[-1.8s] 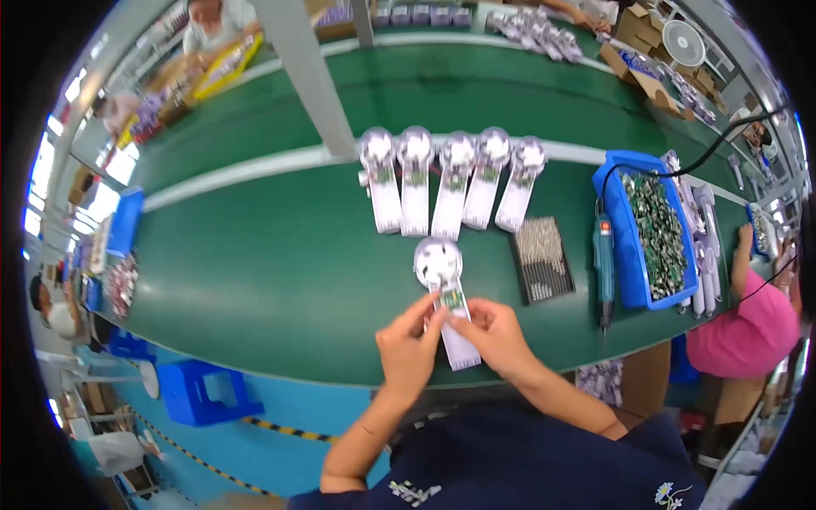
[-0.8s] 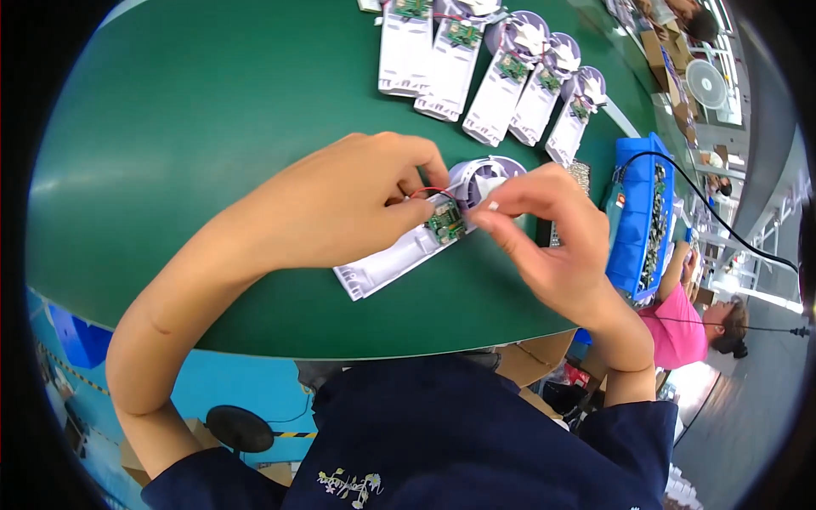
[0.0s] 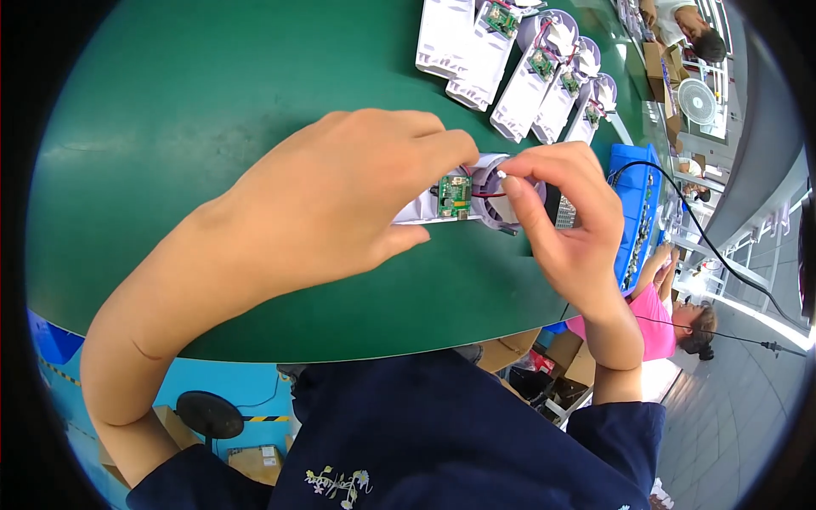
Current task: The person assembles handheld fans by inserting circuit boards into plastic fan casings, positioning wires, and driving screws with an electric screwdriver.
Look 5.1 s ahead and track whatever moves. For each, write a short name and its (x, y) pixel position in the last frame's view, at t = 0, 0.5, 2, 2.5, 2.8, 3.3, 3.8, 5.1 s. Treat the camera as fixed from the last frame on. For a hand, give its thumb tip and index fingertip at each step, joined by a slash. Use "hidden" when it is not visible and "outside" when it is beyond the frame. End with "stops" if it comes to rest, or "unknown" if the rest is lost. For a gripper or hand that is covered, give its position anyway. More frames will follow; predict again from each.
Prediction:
lavender handheld fan casing: (453, 196) (454, 192) (452, 188) (456, 194) (460, 196) (463, 198) (466, 194) (231, 40)
left hand: (409, 226)/(456, 161) (407, 208)/(438, 149) (411, 199)/(479, 79) (401, 207)/(473, 94) (409, 204)/(480, 102) (418, 195)/(447, 127) (420, 205)/(467, 114) (186, 82)/outside
right hand: (508, 187)/(510, 167) (507, 179)/(498, 167) (458, 161)/(449, 146) (490, 165)/(481, 154) (498, 181)/(493, 168) (496, 179)/(499, 168) (494, 175)/(499, 169) (492, 44)/outside

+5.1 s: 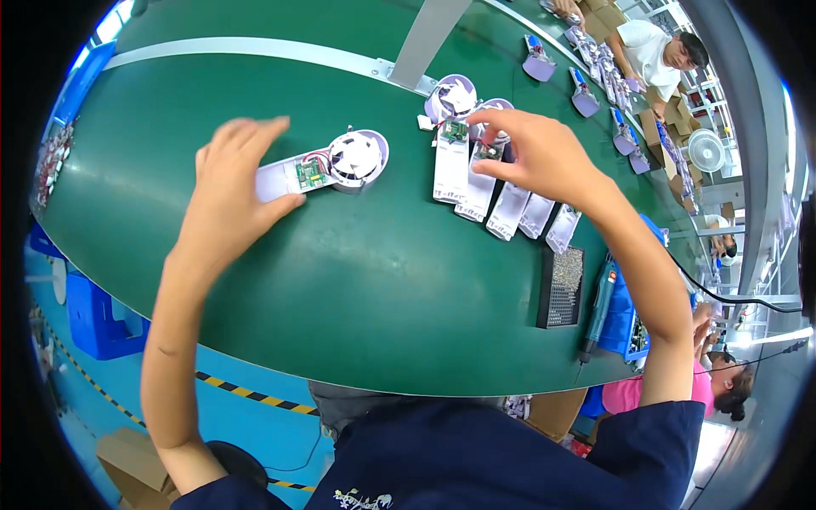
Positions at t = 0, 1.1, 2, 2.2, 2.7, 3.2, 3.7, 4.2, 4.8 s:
lavender handheld fan casing: (321, 168) (311, 155) stops
lavender handheld fan casing: (483, 158) (396, 286) (414, 258) (403, 254) (393, 255) (412, 250) (401, 252) (419, 255) (419, 255)
lavender handheld fan casing: hidden hidden hidden hidden (553, 52) (553, 65) (558, 57) (569, 60) (546, 180)
small green circuit board: hidden hidden hidden hidden hidden hidden hidden (572, 61) (557, 185)
left hand: (291, 186)/(292, 129) (384, 336)/(373, 251) (383, 249)/(381, 237) (377, 248)/(365, 240) (359, 250)/(356, 239) (359, 252)/(357, 243) (361, 246)/(359, 237) (374, 227)/(374, 220) (576, 161)/(570, 80)
right hand: (483, 164)/(477, 128) (387, 284)/(392, 274) (430, 248)/(425, 220) (541, 123)/(538, 112) (589, 82)/(589, 70) (563, 74)/(551, 51) (553, 75)/(565, 58) (557, 72)/(555, 66) (548, 222)/(537, 174)

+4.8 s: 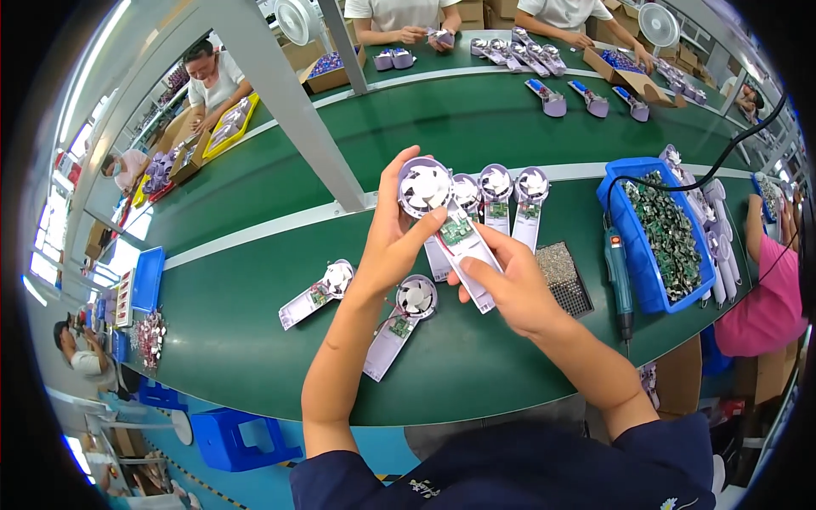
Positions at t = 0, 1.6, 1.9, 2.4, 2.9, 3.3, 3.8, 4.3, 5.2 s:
lavender handheld fan casing: (451, 231) (469, 256) (473, 259) (503, 332) (496, 348) (503, 347) stops
teal electric screwdriver: (618, 278) (618, 278) (618, 278) (618, 278) (618, 278) (648, 265) (596, 348) (592, 351) (589, 346)
small green circuit board: (455, 231) (476, 264) (479, 264) (506, 333) (498, 351) (506, 349) (509, 347) stops
left hand: (447, 209)/(415, 149) (450, 257)/(440, 168) (455, 256)/(445, 172) (488, 373)/(491, 330) (498, 371)/(497, 339) (507, 362)/(502, 340) (511, 362)/(503, 337) stops
right hand: (461, 262)/(448, 228) (479, 292)/(476, 248) (482, 294)/(476, 255) (506, 363)/(502, 329) (621, 298)/(633, 275) (641, 291)/(649, 254) (612, 438)/(640, 305) (601, 441)/(646, 307) (600, 437)/(638, 307)

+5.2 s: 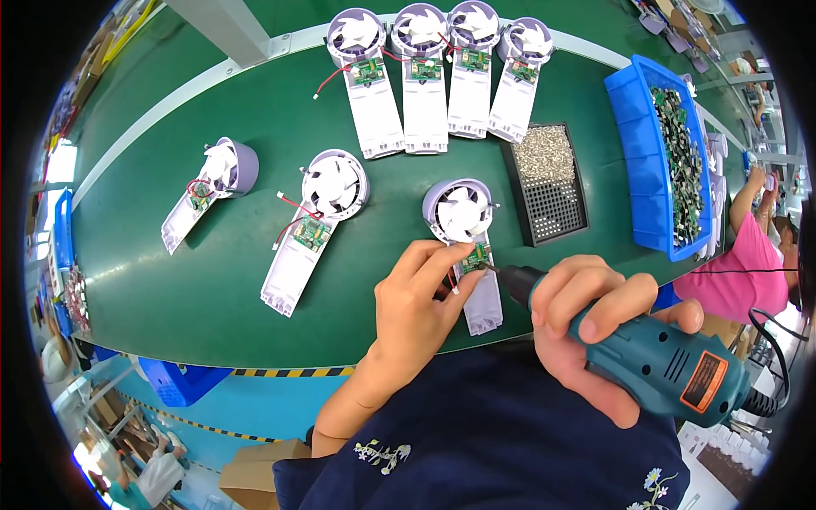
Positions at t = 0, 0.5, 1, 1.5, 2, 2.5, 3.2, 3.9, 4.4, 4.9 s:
teal electric screwdriver: (637, 347) (641, 363) (692, 330) (691, 266) (699, 271) (699, 270) (701, 265) (601, 147) (610, 169) (610, 169)
small green circuit board: (476, 258) (475, 255) (469, 253) (539, 283) hidden hidden hidden hidden hidden hidden
red wire with white ends: hidden hidden hidden hidden (650, 208) (650, 208) (573, 244) (390, 305) (287, 253) (482, 274)
left hand: (475, 276)/(469, 245) (476, 272)/(466, 244) (469, 268)/(463, 239) (536, 306)/(543, 270) unknown
right hand: (603, 449)/(714, 308) (589, 441)/(700, 311) (687, 406)/(751, 273) (703, 290)/(696, 228) (707, 284)/(703, 241) (714, 291)/(709, 243) (728, 276)/(719, 228) (581, 161)/(622, 137) (662, 195)/(667, 177) (561, 287)/(589, 242)

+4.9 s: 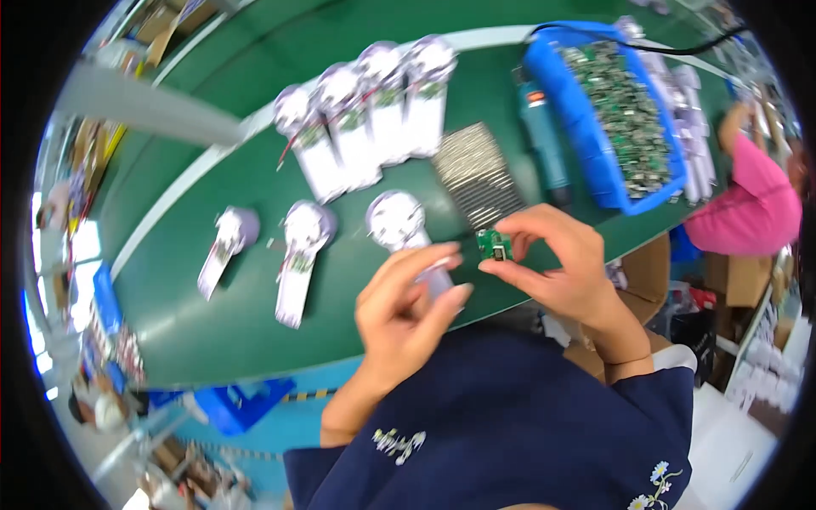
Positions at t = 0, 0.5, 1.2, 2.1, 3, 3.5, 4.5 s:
small green circuit board: (493, 245) (418, 296) (433, 298) (444, 251) (422, 258) stops
red wire with white ends: (427, 270) (385, 310) (400, 311) (407, 279) (388, 266) (395, 271) (403, 275)
left hand: (456, 288)/(446, 248) (417, 309)/(399, 283) (430, 310)/(418, 299) (410, 269)/(404, 257) (402, 255)/(394, 252) (404, 260)/(396, 260) (407, 261)/(399, 263)
right hand: (493, 267)/(498, 223) (426, 316)/(404, 280) (446, 310)/(419, 291) (455, 265)/(441, 236) (435, 272)/(422, 248) (426, 276)/(418, 254) (426, 263)/(440, 217)

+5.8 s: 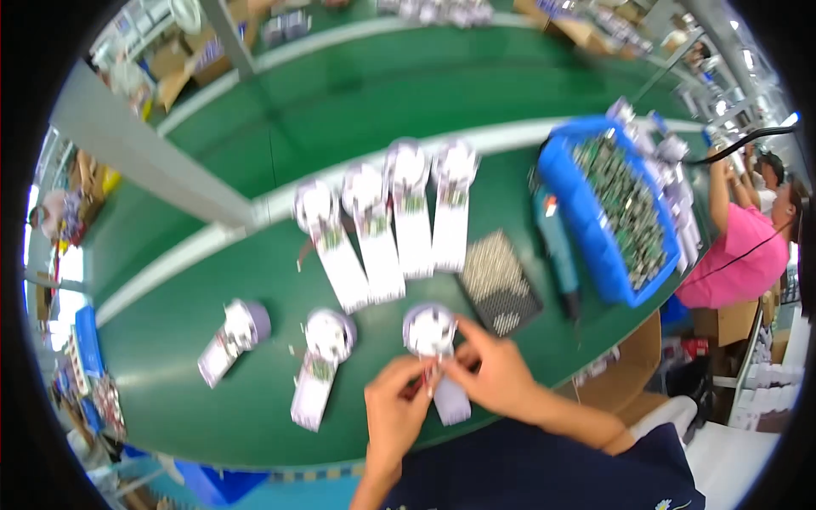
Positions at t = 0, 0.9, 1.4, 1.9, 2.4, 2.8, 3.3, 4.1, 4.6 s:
teal electric screwdriver: (556, 249) (646, 238) (602, 324) (569, 296) (548, 295) (554, 287) (561, 293) (588, 328) (554, 413)
right hand: (443, 365)/(453, 319) (629, 256)/(628, 203) (661, 364)/(640, 234) (617, 336)/(577, 213) (588, 322)/(561, 211) (621, 301)/(566, 217) (624, 318)/(580, 218) (652, 375)/(609, 245) (586, 486)/(650, 353)

